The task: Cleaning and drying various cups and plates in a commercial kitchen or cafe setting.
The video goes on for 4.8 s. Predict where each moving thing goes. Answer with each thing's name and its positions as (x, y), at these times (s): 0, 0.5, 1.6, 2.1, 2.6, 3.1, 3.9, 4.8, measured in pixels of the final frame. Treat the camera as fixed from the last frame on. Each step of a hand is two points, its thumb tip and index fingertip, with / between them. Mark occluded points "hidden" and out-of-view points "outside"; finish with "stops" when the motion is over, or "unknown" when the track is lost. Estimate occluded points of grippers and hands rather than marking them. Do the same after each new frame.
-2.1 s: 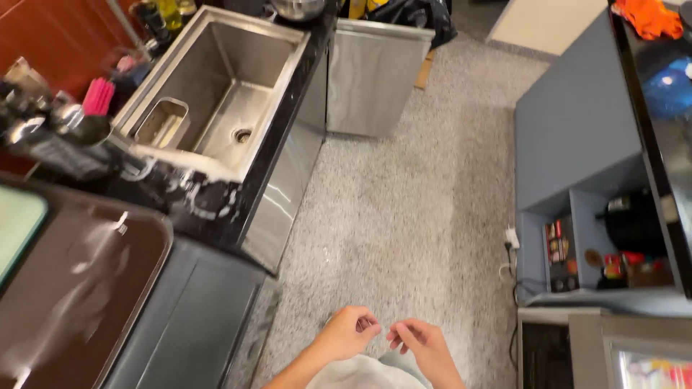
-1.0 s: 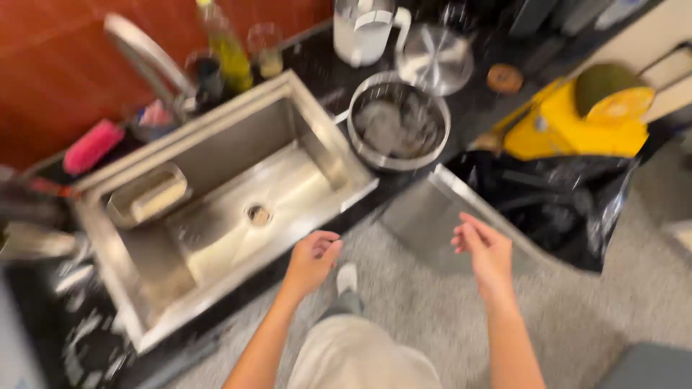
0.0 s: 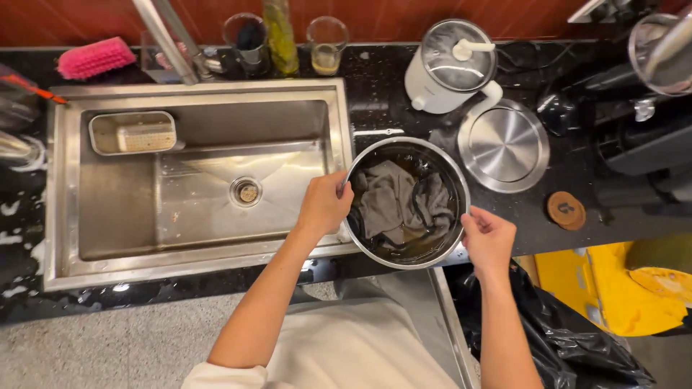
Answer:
round stainless steel pot: (407, 202) (291, 207) (238, 198) (232, 200) (225, 202) (221, 202) stops
grey cloth with black trim: (400, 202) (277, 205) (232, 192) (227, 193) (221, 194) stops
left hand: (348, 186)/(347, 189) (212, 188)/(218, 183) (167, 173)/(165, 177) (165, 169)/(160, 173) (159, 169)/(157, 159) (154, 168)/(151, 158) (157, 166)/(157, 155) (159, 162)/(157, 154)
right hand: (463, 216)/(465, 209) (346, 213)/(345, 203) (288, 213)/(290, 208) (280, 218)/(282, 212) (273, 223)/(273, 220) (268, 226)/(267, 224) (268, 230)/(269, 228) (261, 235)/(262, 235)

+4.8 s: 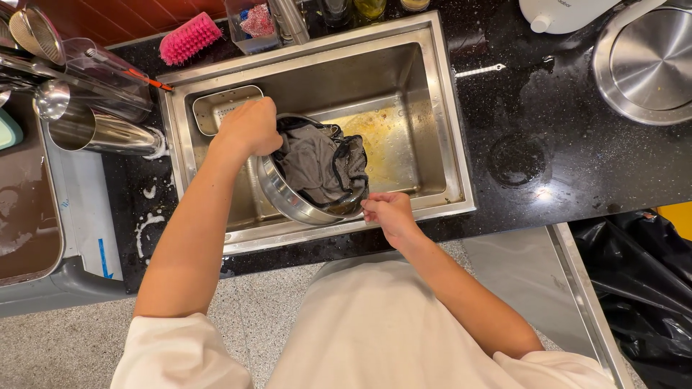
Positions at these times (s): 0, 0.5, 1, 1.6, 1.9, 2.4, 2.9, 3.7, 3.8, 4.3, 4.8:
round stainless steel pot: (313, 170) (312, 170) (312, 170) (313, 171) (320, 167) (348, 135) (347, 153) (326, 154) (322, 158) (322, 154) (326, 150)
grey cloth with black trim: (321, 161) (323, 161) (325, 162) (328, 163) (332, 158) (346, 132) (344, 152) (332, 152) (331, 155) (332, 151) (336, 149)
left hand: (265, 138)/(261, 131) (271, 136)/(267, 128) (274, 136)/(270, 124) (273, 136)/(269, 127) (266, 141)/(262, 136) (286, 136)/(286, 134) (290, 143)/(291, 142) (279, 144)/(274, 148) (278, 144)/(273, 150) (284, 141)/(278, 145) (289, 133)/(284, 138)
right hand: (363, 202)/(363, 202) (363, 206)/(364, 205) (363, 208)/(363, 208) (363, 208)/(362, 207) (368, 199)/(368, 199) (407, 157)/(414, 136) (403, 175)/(405, 161) (402, 189)/(406, 191) (399, 188)/(403, 189) (396, 183)/(400, 182) (397, 184)/(401, 182)

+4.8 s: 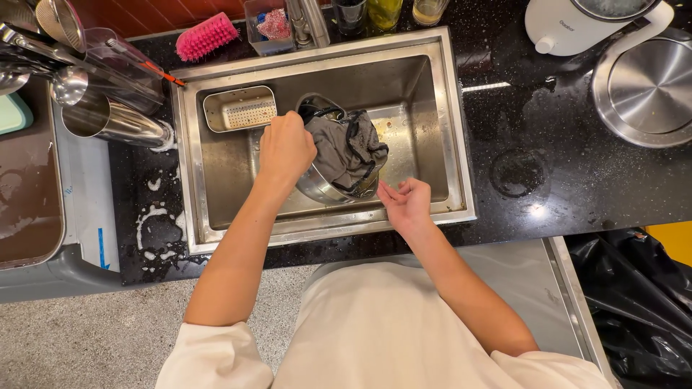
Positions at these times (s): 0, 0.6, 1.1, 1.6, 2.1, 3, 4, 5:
round stainless steel pot: (335, 150) (334, 151) (337, 135) (340, 139) (344, 154) (331, 160) (331, 160) (338, 156)
grey cloth with black trim: (346, 149) (346, 149) (346, 133) (338, 140) (344, 154) (328, 158) stops
steel faucet with lever handle: (309, 24) (309, 24) (309, 24) (309, 24) (309, 24) (331, 26) (322, 33) (322, 33)
left hand: (301, 131)/(296, 136) (305, 133)/(298, 136) (294, 132)/(289, 133) (302, 140)/(299, 140) (315, 159)/(299, 141) (336, 39)/(330, 18) (364, 112)/(369, 103) (322, 160)/(323, 157)
right hand: (402, 188)/(405, 186) (399, 189)/(402, 188) (401, 153)/(403, 157) (385, 144)/(385, 145) (371, 161)/(369, 160) (372, 159)/(359, 150) (369, 105)/(363, 106) (382, 134)/(369, 146)

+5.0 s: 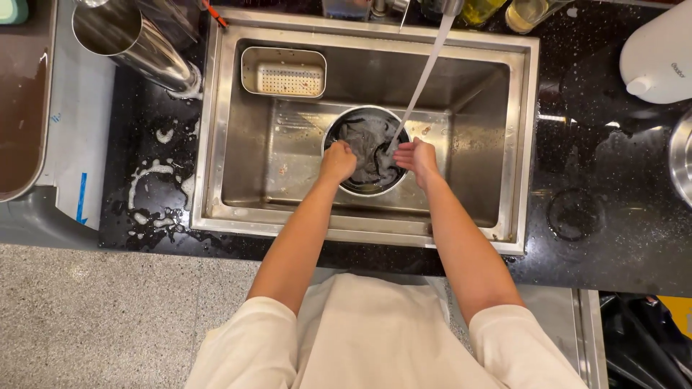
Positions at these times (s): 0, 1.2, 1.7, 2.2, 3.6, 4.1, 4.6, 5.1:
grey cloth with black trim: (368, 149) (365, 149) (365, 145) (370, 146) (430, 131) (386, 151) (385, 160) (385, 160)
left hand: (347, 150)/(347, 147) (352, 160)/(350, 157) (347, 162)/(347, 161) (384, 121)/(379, 123) (391, 83)/(394, 77) (349, 124)/(350, 115) (346, 178)/(342, 159) (355, 192)/(346, 175)
right hand: (417, 138)/(399, 147) (414, 137)/(407, 150) (411, 139)/(405, 155) (379, 144)/(389, 135) (497, 123)/(500, 118) (437, 152)/(437, 148) (429, 168)/(434, 164) (433, 174)/(438, 169)

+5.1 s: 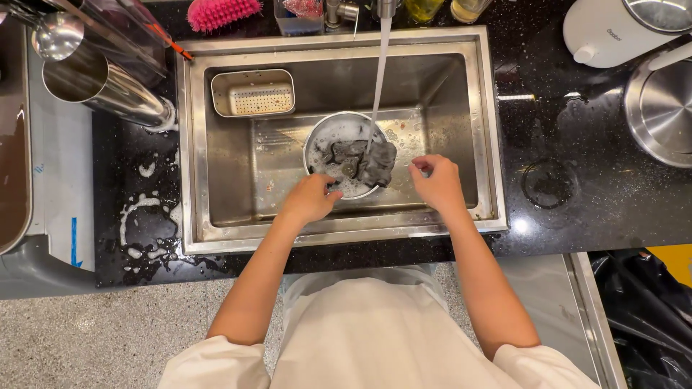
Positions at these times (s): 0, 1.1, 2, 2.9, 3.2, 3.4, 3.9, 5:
grey cloth with black trim: (364, 160) (370, 160) (364, 157) (396, 177) (402, 180) (415, 181) (443, 192) (504, 139)
left hand: (340, 196)/(330, 181) (366, 167)/(358, 159) (361, 131)/(363, 130) (373, 167)/(371, 150) (381, 181)/(386, 167) (395, 188)/(387, 172) (419, 198)/(421, 181) (534, 80)/(550, 68)
right hand: (411, 167)/(415, 162) (416, 175)/(416, 170) (353, 151)/(370, 134) (426, 164)/(430, 158) (428, 166)/(431, 159) (449, 167)/(453, 160) (490, 180)/(494, 175) (590, 182)/(617, 182)

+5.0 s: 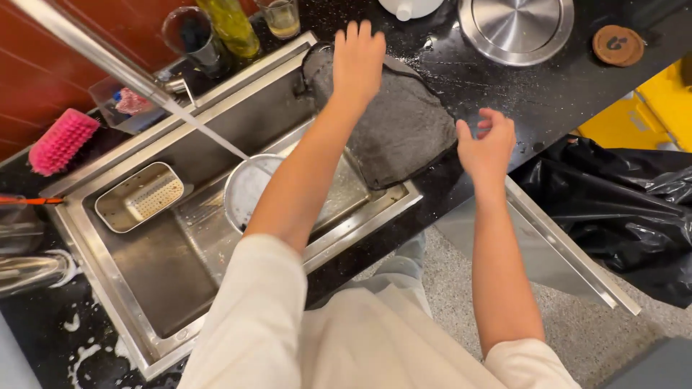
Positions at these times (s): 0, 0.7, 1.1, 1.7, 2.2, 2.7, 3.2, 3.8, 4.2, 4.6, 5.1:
grey cloth with black trim: hidden hidden hidden (270, 210) (227, 219) (218, 237) (116, 319) (113, 337) stops
left hand: (367, 62)/(373, 47) (257, 220)/(253, 213) (271, 221)/(272, 220) (234, 215)/(229, 214) (161, 231)/(160, 233) (133, 298)/(136, 307) outside (196, 340)/(181, 342) (238, 267)/(222, 268) (267, 236)/(264, 230) (257, 210)/(252, 207)
right hand: (462, 125)/(481, 114) (293, 194)/(294, 189) (296, 210)/(297, 203) (247, 229)/(255, 209) (204, 240)/(207, 224) (185, 230)/(179, 230) outside (209, 315)/(204, 296) (292, 201)/(295, 197) (301, 213)/(305, 200) (313, 210)/(318, 198)

